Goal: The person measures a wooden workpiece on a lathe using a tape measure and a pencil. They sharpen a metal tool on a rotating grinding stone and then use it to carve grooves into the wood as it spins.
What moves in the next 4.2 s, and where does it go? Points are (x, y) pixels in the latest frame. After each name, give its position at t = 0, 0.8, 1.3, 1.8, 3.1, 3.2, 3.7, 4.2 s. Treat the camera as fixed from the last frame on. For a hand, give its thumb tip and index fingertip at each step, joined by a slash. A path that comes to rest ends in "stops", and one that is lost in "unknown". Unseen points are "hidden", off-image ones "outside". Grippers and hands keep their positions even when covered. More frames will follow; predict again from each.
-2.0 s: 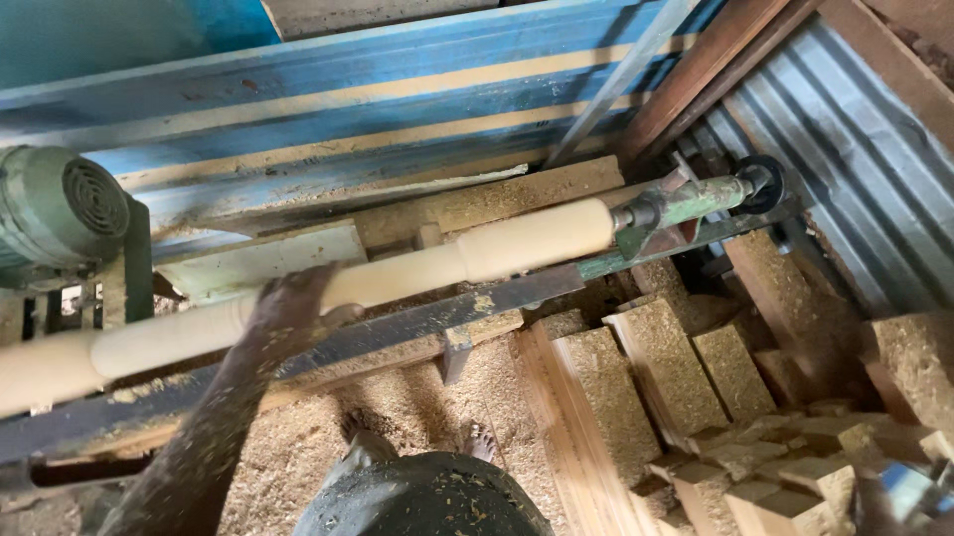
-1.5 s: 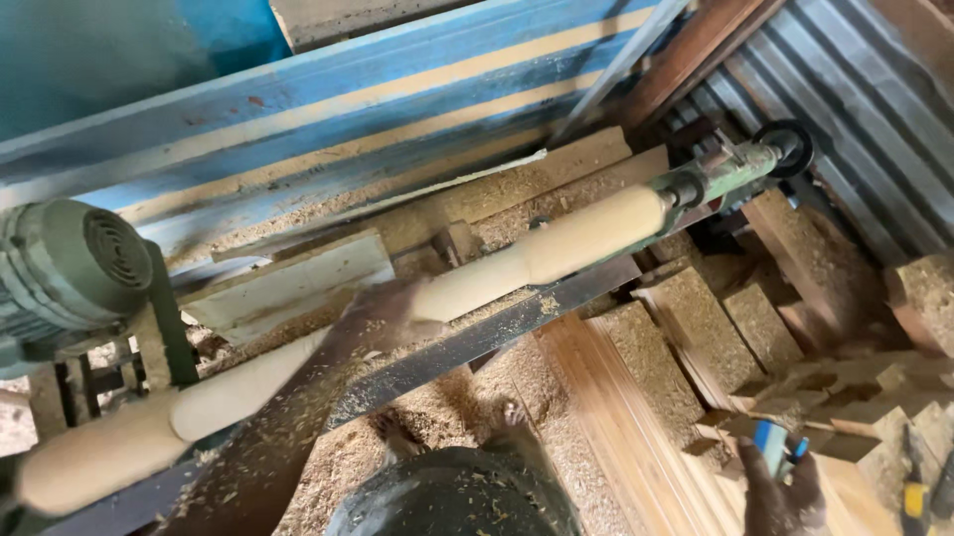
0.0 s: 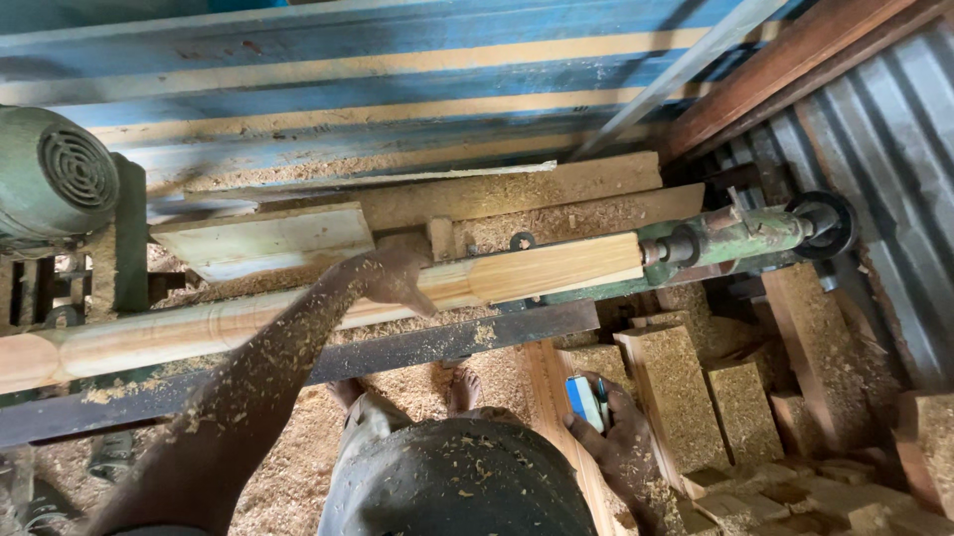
blue tape measure: (584, 404) (485, 392) (387, 417) (388, 273) stops
white pencil with blue tip: (604, 402) (527, 366) (450, 380) (551, 248) (538, 262) stops
left hand: (431, 319)/(425, 295) (437, 321)/(434, 294) (434, 421)/(447, 386) (299, 296)/(287, 267) (282, 319)/(264, 322) stops
right hand: (566, 414)/(582, 381) (507, 381)/(504, 375) (434, 401)/(428, 397) (535, 248)/(534, 257) (517, 267)/(533, 267) (517, 266)/(533, 268) (515, 266)/(534, 266) (520, 259)/(529, 244)

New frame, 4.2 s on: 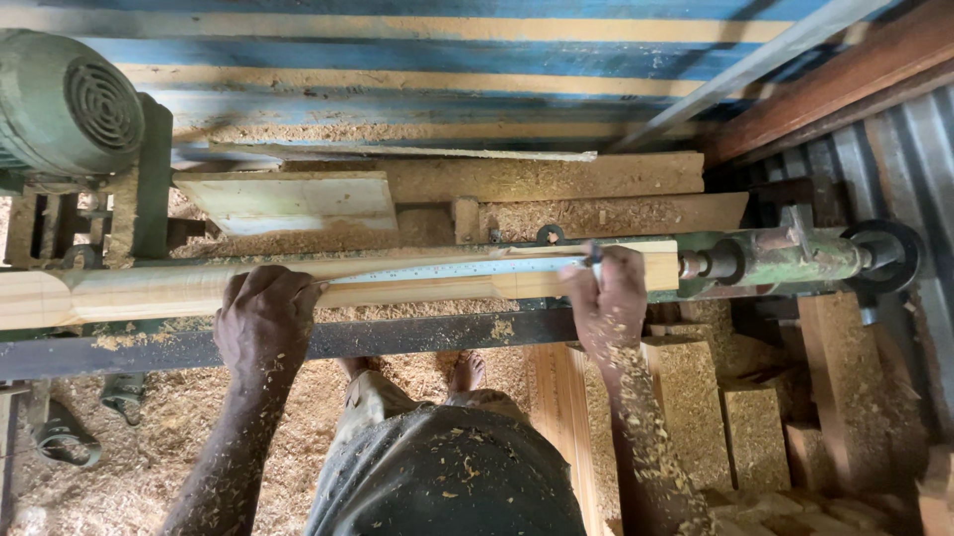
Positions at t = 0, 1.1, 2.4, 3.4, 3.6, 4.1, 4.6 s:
white pencil with blue tip: (595, 264) (525, 294) (520, 297) (503, 295) (503, 295) (504, 295) (492, 294)
right hand: (576, 264)/(587, 250) (486, 287)/(488, 281) (481, 292)/(483, 288) (464, 292)/(466, 282) (464, 292)/(466, 284) (465, 293)/(465, 289) (452, 291)/(454, 285)

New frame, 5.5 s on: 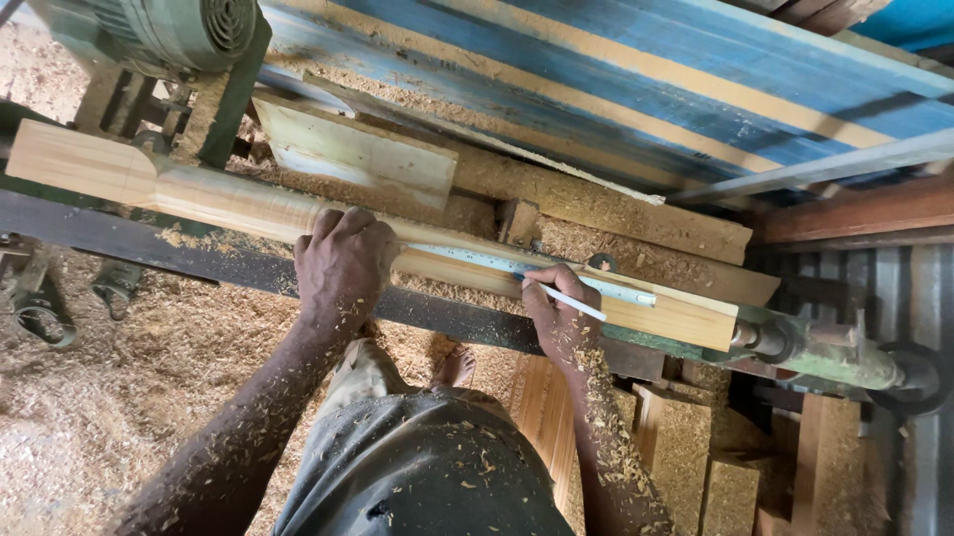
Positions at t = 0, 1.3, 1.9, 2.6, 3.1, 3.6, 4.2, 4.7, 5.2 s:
blue tape measure: (510, 265) (361, 239) (349, 233) (334, 226) (326, 220) (323, 215) (335, 219) (350, 223) (350, 222)
white pencil with blue tip: (565, 298) (598, 321) (587, 317) (368, 282) (270, 238) (269, 237) (287, 249) stops
left hand: (396, 247)/(389, 247) (35, 169)/(33, 150) (25, 164)/(40, 160) (42, 166)/(60, 160) (34, 165)/(49, 149) (26, 157)/(42, 149) (32, 154)/(45, 149) (34, 151)/(48, 154) (43, 156)/(44, 148)
right hand: (528, 283)/(529, 279) (581, 279)/(593, 292) (575, 291)/(584, 291) (329, 253)/(335, 253) (232, 217)/(243, 210) (228, 212)/(241, 206) (249, 220)/(255, 217) stops

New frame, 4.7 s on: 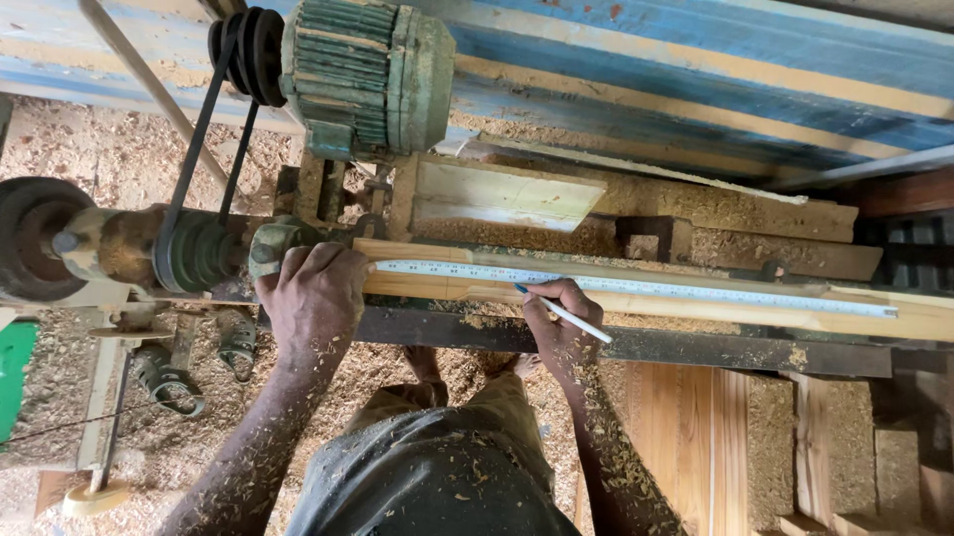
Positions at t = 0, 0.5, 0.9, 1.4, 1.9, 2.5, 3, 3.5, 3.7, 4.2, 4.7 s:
blue tape measure: (626, 286) (629, 285) (628, 287) (627, 285) (627, 286) (604, 293) (533, 492) outside outside hidden hidden
white pencil with blue tip: (566, 314) (566, 313) (571, 319) (576, 312) (576, 314) (596, 392) hidden hidden hidden (360, 452) (459, 372)
left hand: (353, 265)/(360, 264) (362, 268)/(359, 261) (361, 267)/(360, 258) (360, 264)/(356, 258) (359, 264)/(355, 257) (392, 296)/(379, 268) (474, 425)/(476, 381) (512, 490)/(510, 451) (515, 492)/(513, 455) (332, 393)/(332, 367) (442, 257)/(437, 253)
right hand: (527, 291)/(532, 287) (525, 293)/(532, 285) (531, 294)/(535, 293) (540, 294)/(544, 287) (537, 292)/(542, 288) (551, 363)/(548, 354) (538, 482)/(527, 458) (846, 514)/(864, 523) (729, 435)/(779, 435) (348, 416)/(337, 401) (471, 392)/(483, 360)

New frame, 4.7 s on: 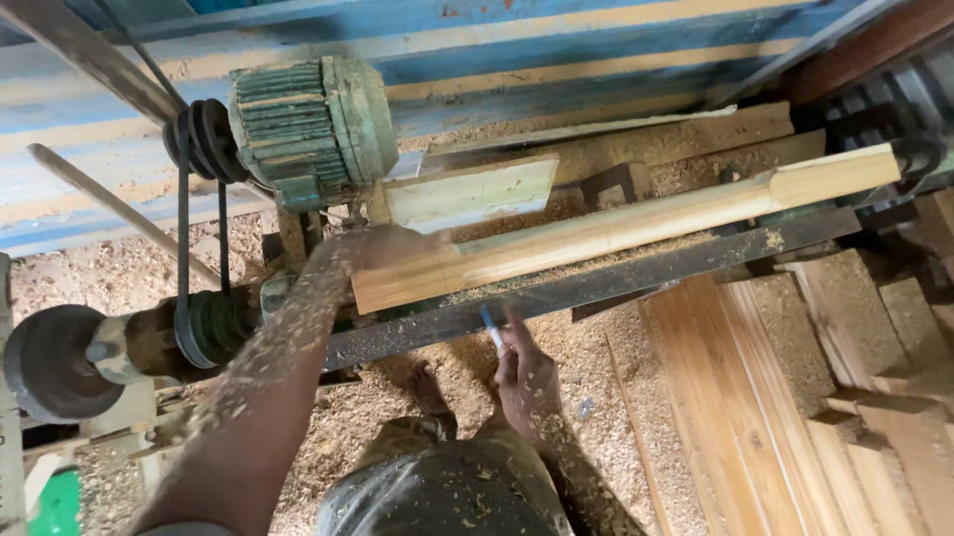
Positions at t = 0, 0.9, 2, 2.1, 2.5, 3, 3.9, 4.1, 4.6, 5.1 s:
wooden workpiece: (634, 226) (629, 227) (624, 224) (625, 223) (623, 234) (622, 229) (623, 233) (620, 233) (613, 229) (611, 233)
white pencil with blue tip: (493, 332) (488, 303) (482, 299) (483, 298) (487, 303) (496, 301) (499, 298) stops
left hand: (445, 239)/(437, 246) (456, 301)/(417, 238) (453, 286)/(410, 240) (449, 289)/(411, 244) (446, 241)/(425, 263) (454, 302)/(409, 243) (442, 265)/(418, 259) (440, 241)/(412, 275) (443, 296)/(402, 242) (448, 302)/(400, 246)
right hand: (510, 345)/(509, 313) (493, 315)/(496, 304) (490, 312)/(494, 302) (489, 312)/(493, 302) (494, 316)/(496, 307) (502, 315)/(504, 304) (504, 312)/(507, 302) stops

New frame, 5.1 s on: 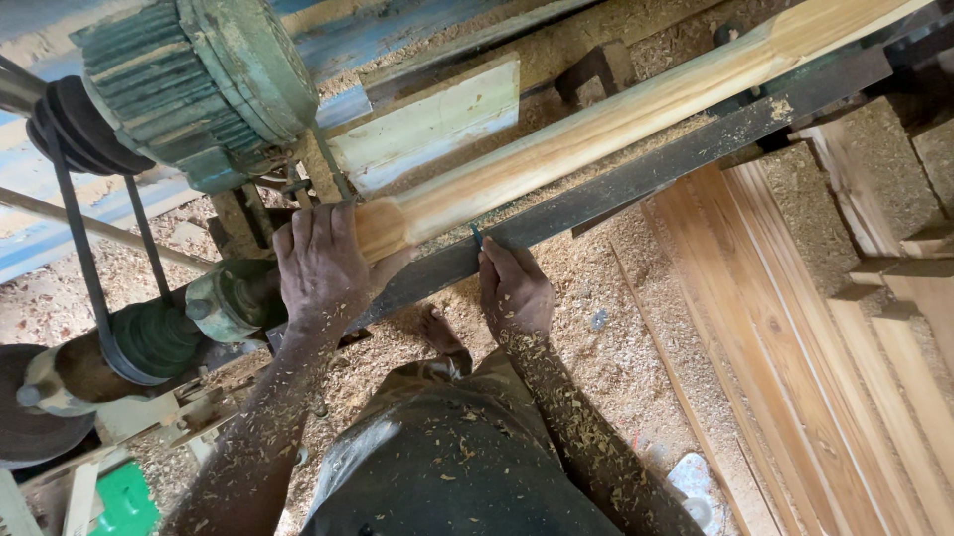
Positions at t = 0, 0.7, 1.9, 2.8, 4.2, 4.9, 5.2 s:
wooden workpiece: (596, 134) (607, 138) (577, 132) (564, 135) (581, 127) (567, 128) (557, 140)
white pencil with blue tip: (479, 238) (488, 247) (706, 128) (707, 125) (724, 127) (735, 114) (726, 124)
left hand: (414, 256)/(344, 204) (389, 195)/(380, 224) (606, 103)/(561, 133) (587, 108)/(544, 129) (607, 106)/(550, 131) (580, 109)/(530, 142) (573, 99)/(552, 137)
right hand: (485, 252)/(489, 240) (496, 253)/(499, 240) (719, 136)/(709, 132) (719, 133)/(712, 124) (741, 126)/(724, 124) (748, 122)/(740, 111) (724, 140)/(727, 122)

